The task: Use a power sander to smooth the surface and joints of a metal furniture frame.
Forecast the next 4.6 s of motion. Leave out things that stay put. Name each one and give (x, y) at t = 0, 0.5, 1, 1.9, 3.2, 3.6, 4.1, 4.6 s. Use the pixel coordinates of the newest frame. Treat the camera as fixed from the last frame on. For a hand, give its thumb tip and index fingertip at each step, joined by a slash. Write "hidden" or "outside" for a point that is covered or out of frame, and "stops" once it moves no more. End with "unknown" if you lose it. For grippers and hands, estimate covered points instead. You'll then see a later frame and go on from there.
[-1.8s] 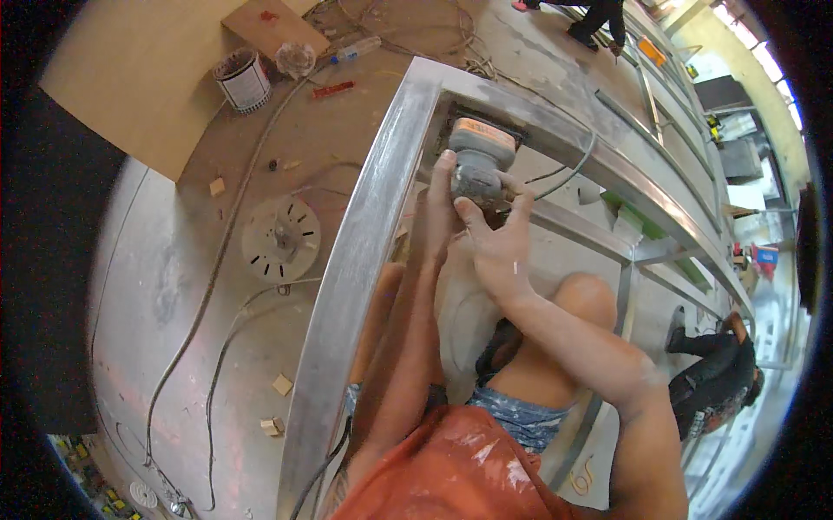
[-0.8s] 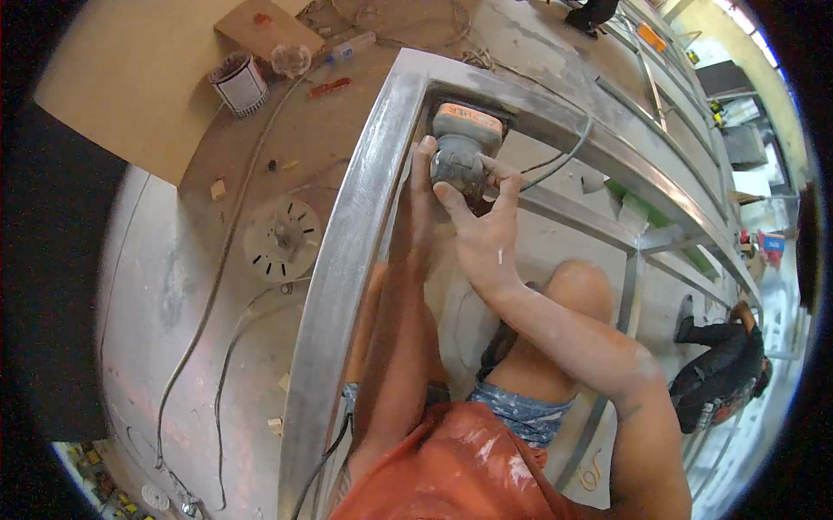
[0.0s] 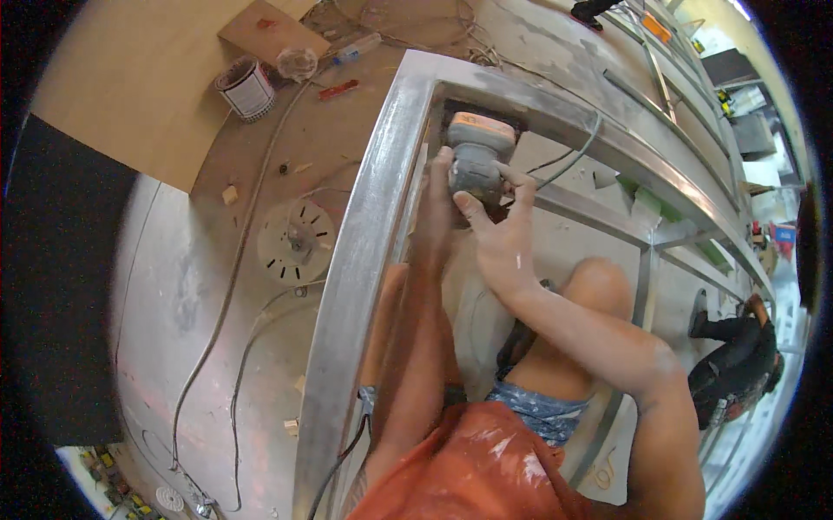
grey and orange corded palm sander: (479, 153) (473, 150) (477, 151) (473, 160) (501, 162) (498, 163) (497, 156) (501, 165)
left hand: (451, 142)/(486, 160) (457, 143)/(485, 158) (430, 137)/(449, 139) (417, 144)/(447, 149) (466, 157)/(498, 167) (464, 157)/(495, 166) (458, 153)/(489, 160) (468, 159)/(496, 165)
right hand: (453, 197)/(493, 167) (451, 193)/(492, 165) (450, 194)/(493, 166) (449, 196)/(488, 169) (481, 203)/(519, 178) (481, 203)/(519, 180) (475, 200)/(515, 173) (480, 205)/(514, 181)

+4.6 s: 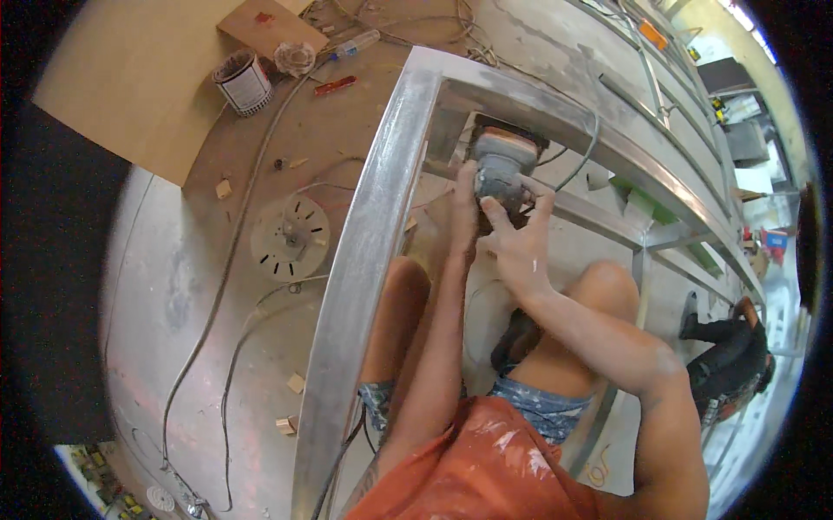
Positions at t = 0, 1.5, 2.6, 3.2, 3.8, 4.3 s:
grey and orange corded palm sander: (502, 164) (478, 149) (500, 151) (501, 148) (511, 153) (478, 145)
left hand: (471, 157)/(497, 164) (437, 148)/(466, 151) (462, 145)/(505, 156) (461, 144)/(502, 156) (476, 147)/(514, 157) (436, 144)/(456, 141)
right hand: (481, 202)/(514, 179) (454, 190)/(493, 163) (486, 193)/(518, 164) (483, 189)/(519, 158) (496, 195)/(528, 167) (461, 190)/(495, 156)

